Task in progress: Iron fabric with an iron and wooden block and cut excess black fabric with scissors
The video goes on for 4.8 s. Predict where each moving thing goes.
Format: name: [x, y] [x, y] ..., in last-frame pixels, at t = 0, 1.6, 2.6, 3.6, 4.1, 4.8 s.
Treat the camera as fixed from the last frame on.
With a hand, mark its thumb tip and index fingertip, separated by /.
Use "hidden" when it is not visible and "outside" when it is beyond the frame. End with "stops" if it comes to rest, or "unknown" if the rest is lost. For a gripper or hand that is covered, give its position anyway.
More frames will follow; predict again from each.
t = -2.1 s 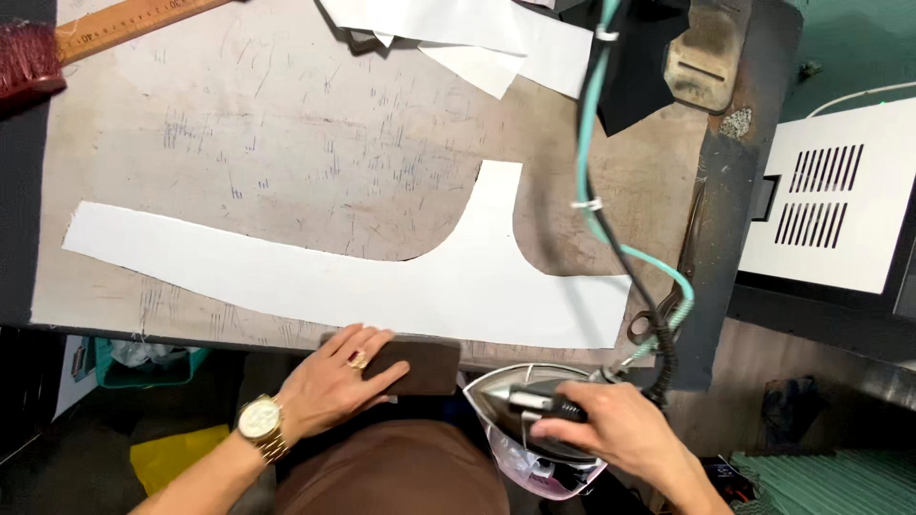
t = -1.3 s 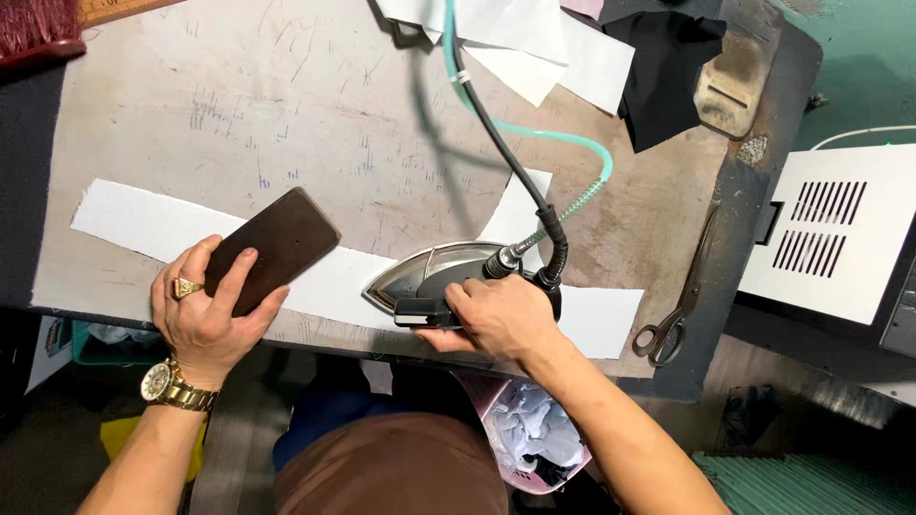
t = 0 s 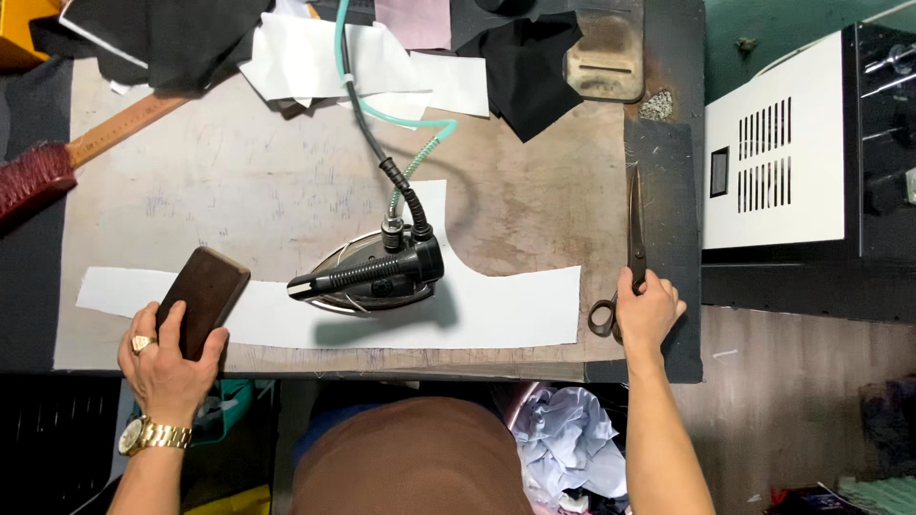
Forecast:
dark brown wooden block: [196, 308] [182, 330] [182, 330] [182, 330] [182, 330] [195, 316]
large metal tailor scissors: [631, 265] [632, 200] [616, 159] [629, 172] stops
right hand: [627, 272]/[637, 296] [636, 237]/[650, 227] [634, 190]/[645, 170] [571, 327]/[581, 313] [495, 326]/[504, 310] [312, 276]/[314, 260]

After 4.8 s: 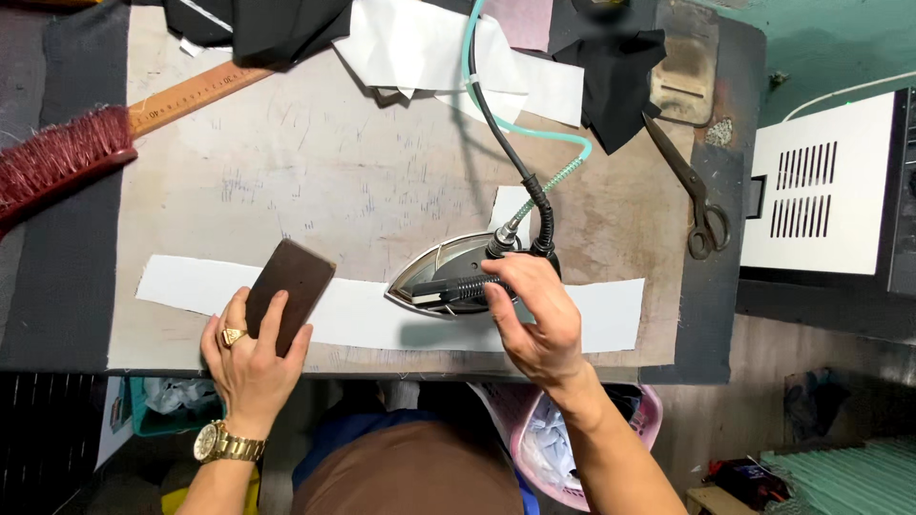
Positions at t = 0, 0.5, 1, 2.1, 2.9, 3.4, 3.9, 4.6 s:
black and silver steam iron: [469, 280] [465, 279] [464, 278] [630, 353] [530, 332] [568, 320] [561, 338] [520, 267]
dark brown wooden block: [279, 308] [286, 327] [312, 343] [488, 350] [339, 328] stops
left hand: [304, 326]/[283, 296] [314, 340]/[286, 316] [341, 357]/[311, 333] [496, 377]/[513, 353] [353, 348]/[343, 322] [353, 349]/[344, 323] [373, 339]/[360, 299] [374, 331]/[360, 297]
right hand: [490, 291]/[491, 274] [483, 281]/[483, 260] [442, 320]/[462, 290] [644, 343]/[646, 338] [530, 325]/[553, 320] [563, 305]/[581, 293] [570, 320]/[577, 309] [532, 230]/[549, 245]

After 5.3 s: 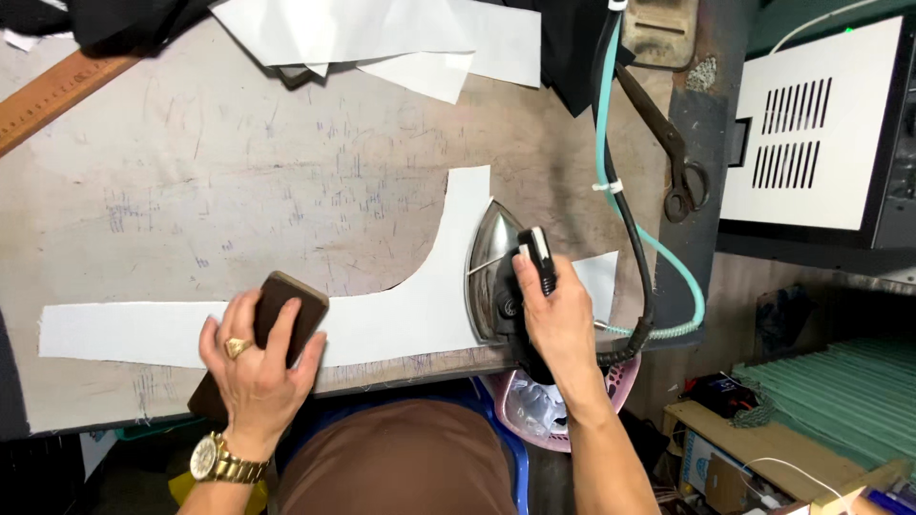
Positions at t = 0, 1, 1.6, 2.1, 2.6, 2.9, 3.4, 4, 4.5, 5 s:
black and silver steam iron: [515, 286] [504, 284] [477, 232] [473, 207] [475, 205] [476, 202] [476, 203] [480, 201] [477, 198] [481, 207]
dark brown wooden block: [265, 343] [301, 305] [265, 336] [264, 337] [260, 336] [332, 348] [294, 343] [211, 350] [339, 357] [342, 344]
left hand: [319, 329]/[293, 303] [331, 255]/[346, 238] [295, 348]/[294, 325] [293, 347]/[294, 324] [293, 347]/[261, 321] [363, 369]/[360, 341] [327, 366]/[316, 327] [247, 370]/[218, 340] [362, 375]/[359, 350] [335, 352]/[340, 330]
right hand: [521, 258]/[525, 271] [514, 269]/[523, 280] [491, 177]/[499, 189] [491, 141]/[499, 162] [493, 140]/[501, 160] [496, 138]/[500, 163] [492, 138]/[498, 163] [499, 141]/[501, 157] [499, 141]/[505, 156] [543, 348]/[538, 350]

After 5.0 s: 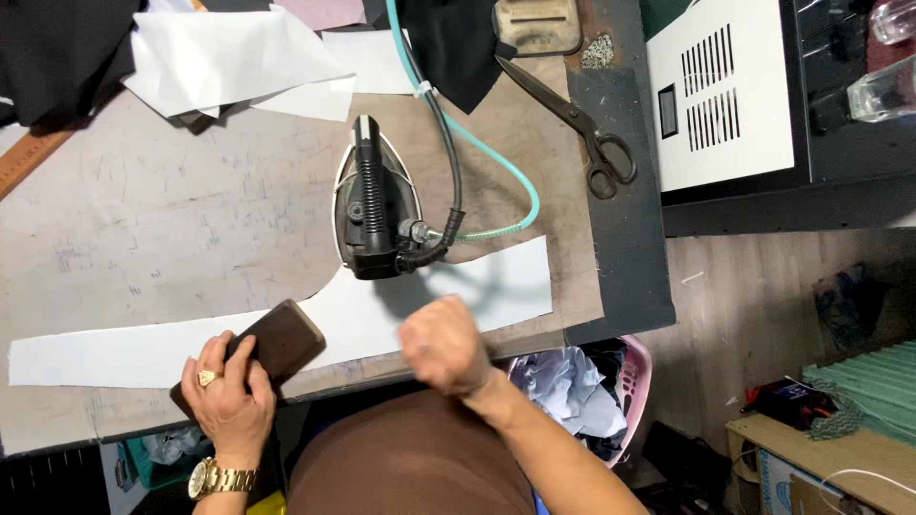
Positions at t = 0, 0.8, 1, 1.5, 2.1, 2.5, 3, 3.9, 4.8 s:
black and silver steam iron: [375, 203] [375, 203] [375, 203] [375, 203] [375, 203] [375, 203] [378, 208] [366, 207] [430, 174]
dark brown wooden block: [255, 355] [259, 355] [257, 355] [240, 368] [217, 376] [225, 376] [223, 376] [253, 364] [358, 254]
large metal tailor scissors: [580, 126] [580, 126] [580, 126] [558, 116] [565, 118] stops
left hand: [248, 363]/[251, 341] [248, 359]/[239, 337] [247, 357]/[240, 335] [234, 361]/[227, 340] [225, 362]/[212, 343] [237, 362]/[223, 339] [230, 359]/[218, 336] [274, 387]/[246, 352] [376, 277]/[363, 245]
right hand: [405, 324]/[407, 328] [500, 184]/[496, 151] [561, 144]/[557, 132] [585, 165]/[576, 167] [442, 200]/[443, 199] [327, 201]/[353, 158] [352, 173]/[395, 133] [341, 165]/[351, 167] [399, 140]/[412, 131]

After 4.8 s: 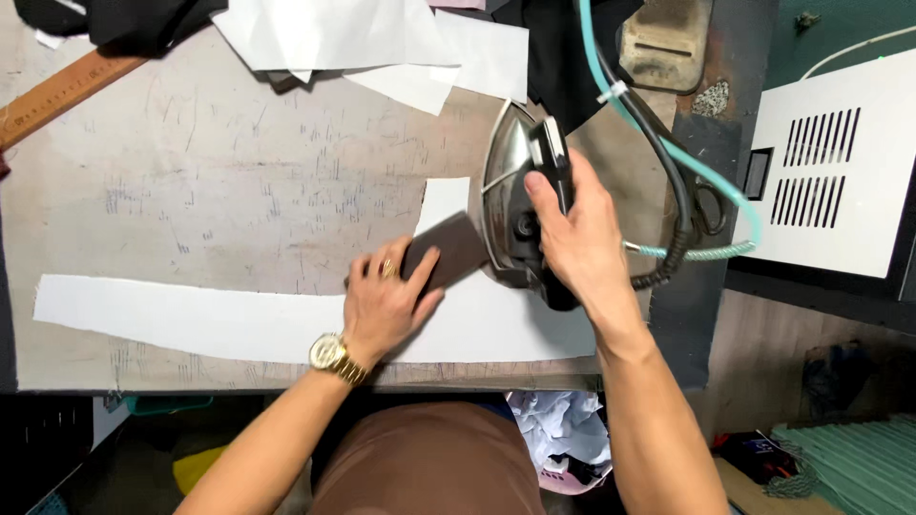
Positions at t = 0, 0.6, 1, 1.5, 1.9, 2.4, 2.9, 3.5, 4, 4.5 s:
black and silver steam iron: [527, 203] [437, 295] [451, 268] stops
dark brown wooden block: [425, 262] [273, 282] [251, 351] [250, 349] [232, 346] [224, 346] stops
left hand: [437, 289]/[432, 254] [298, 310]/[272, 280] [277, 367]/[244, 343] [274, 365]/[241, 346] [261, 358]/[225, 345] [258, 359]/[215, 348] stops
right hand: [523, 175]/[533, 164] [383, 317]/[422, 305] [398, 270]/[444, 257] [400, 304]/[443, 275] stops

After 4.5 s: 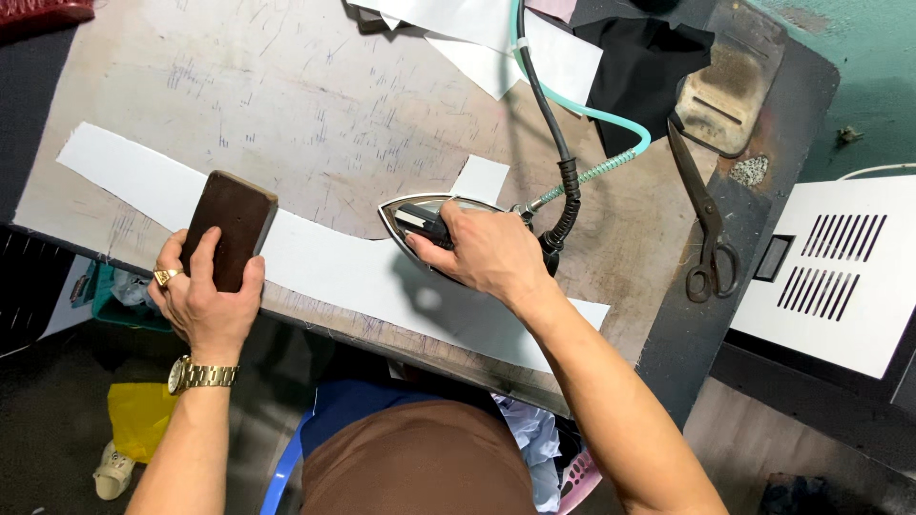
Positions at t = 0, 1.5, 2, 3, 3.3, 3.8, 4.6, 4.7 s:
black and silver steam iron: [462, 237] [480, 278] [484, 289] [492, 301] [491, 301] [494, 295] [502, 289] [504, 287]
dark brown wooden block: [225, 237] [330, 197] [281, 251] [267, 250] [267, 250] [268, 249] [357, 249] [398, 215]
left hand: [254, 261]/[217, 233] [348, 230]/[333, 196] [301, 271]/[276, 246] [302, 270]/[266, 246] [300, 270]/[265, 246] [302, 269]/[267, 244] [368, 269]/[361, 236] [403, 247]/[404, 212]
right hand: [412, 241]/[459, 236] [433, 301]/[472, 289] [437, 308]/[484, 289] [448, 296]/[497, 305] [448, 290]/[494, 306] [451, 291]/[497, 303] stops

